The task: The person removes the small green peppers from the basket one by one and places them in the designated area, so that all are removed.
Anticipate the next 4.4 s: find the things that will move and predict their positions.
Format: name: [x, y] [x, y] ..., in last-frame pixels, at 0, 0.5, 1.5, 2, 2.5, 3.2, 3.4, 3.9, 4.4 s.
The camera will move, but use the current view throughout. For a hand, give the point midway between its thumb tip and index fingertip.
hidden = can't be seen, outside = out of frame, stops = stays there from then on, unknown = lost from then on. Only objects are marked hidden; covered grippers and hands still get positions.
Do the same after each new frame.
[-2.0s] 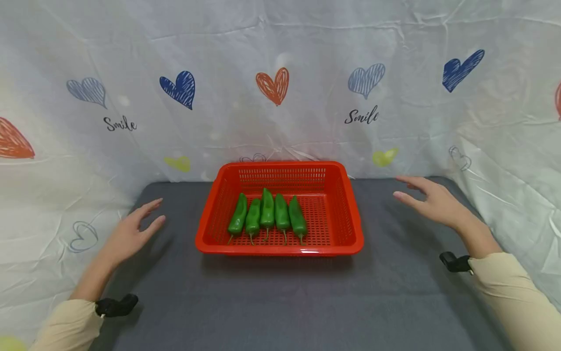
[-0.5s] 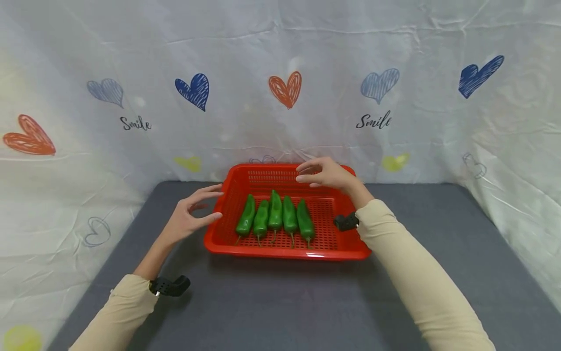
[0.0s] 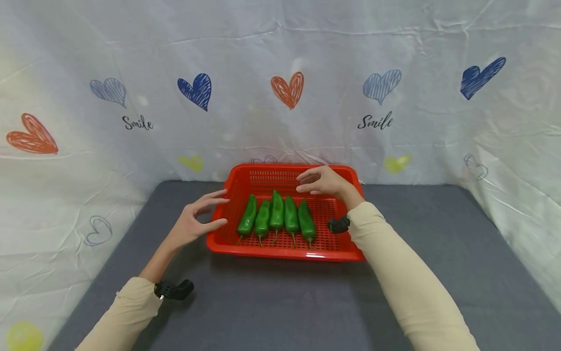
small green pepper: [307, 222] [307, 222] [307, 222] [307, 222] [308, 223] [310, 225] [310, 225] [307, 218] [306, 210]
right hand: [296, 185] [294, 192] [295, 201] [295, 200] [294, 201] [295, 207] [296, 207] [293, 199] [292, 190]

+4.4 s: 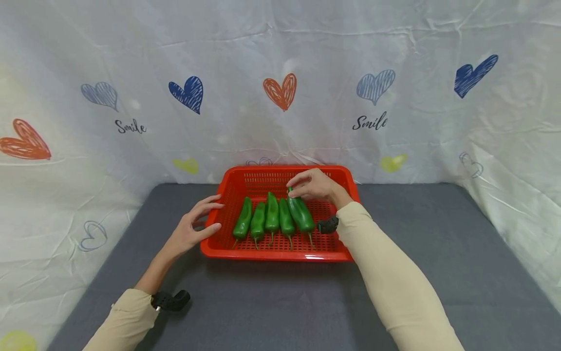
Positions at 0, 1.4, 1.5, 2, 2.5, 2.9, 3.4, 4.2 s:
small green pepper: [301, 213] [309, 189] [313, 188] [334, 185] [355, 186] [368, 185] [373, 197] [373, 207]
right hand: [287, 192] [298, 164] [302, 163] [325, 159] [347, 159] [361, 160] [366, 173] [365, 185]

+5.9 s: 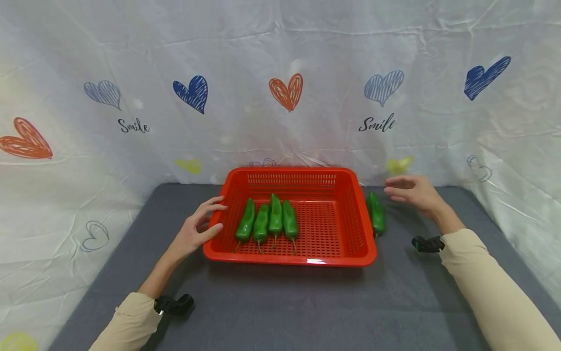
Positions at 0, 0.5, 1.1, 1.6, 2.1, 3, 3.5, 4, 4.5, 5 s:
right hand: [385, 187] [386, 179] [363, 169] [336, 164] [316, 163] [287, 175] [280, 180] [280, 189] [281, 198] [282, 204]

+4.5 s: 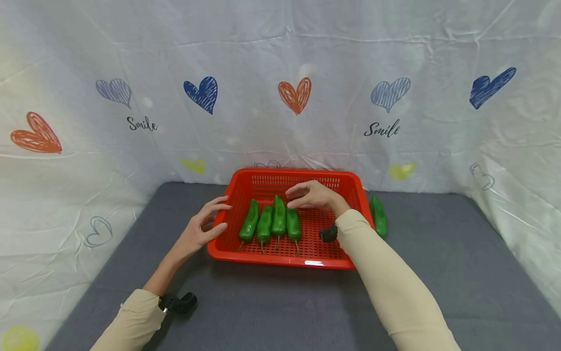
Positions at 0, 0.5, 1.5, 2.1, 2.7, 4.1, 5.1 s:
small green pepper: [294, 223] [294, 224] [296, 228] [297, 228] [297, 227] [293, 208] [295, 202]
right hand: [286, 200] [286, 206] [287, 209] [288, 206] [287, 206] [285, 186] [287, 178]

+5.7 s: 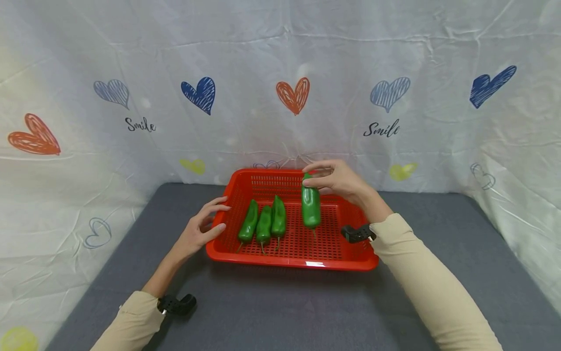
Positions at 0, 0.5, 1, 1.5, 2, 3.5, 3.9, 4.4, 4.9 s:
small green pepper: [310, 203] [328, 200] [344, 199] [360, 198] [378, 198] [396, 216] stops
right hand: [301, 178] [318, 173] [335, 172] [351, 172] [372, 171] [390, 194] [390, 197] [390, 200] [393, 193]

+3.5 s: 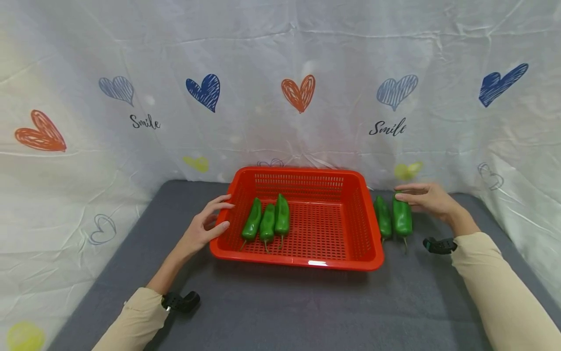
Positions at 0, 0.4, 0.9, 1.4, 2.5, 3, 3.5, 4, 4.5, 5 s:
right hand: [395, 194] [395, 197] [395, 200] [398, 192] [377, 169] [355, 163] [327, 159] [305, 165] [293, 172] [286, 181]

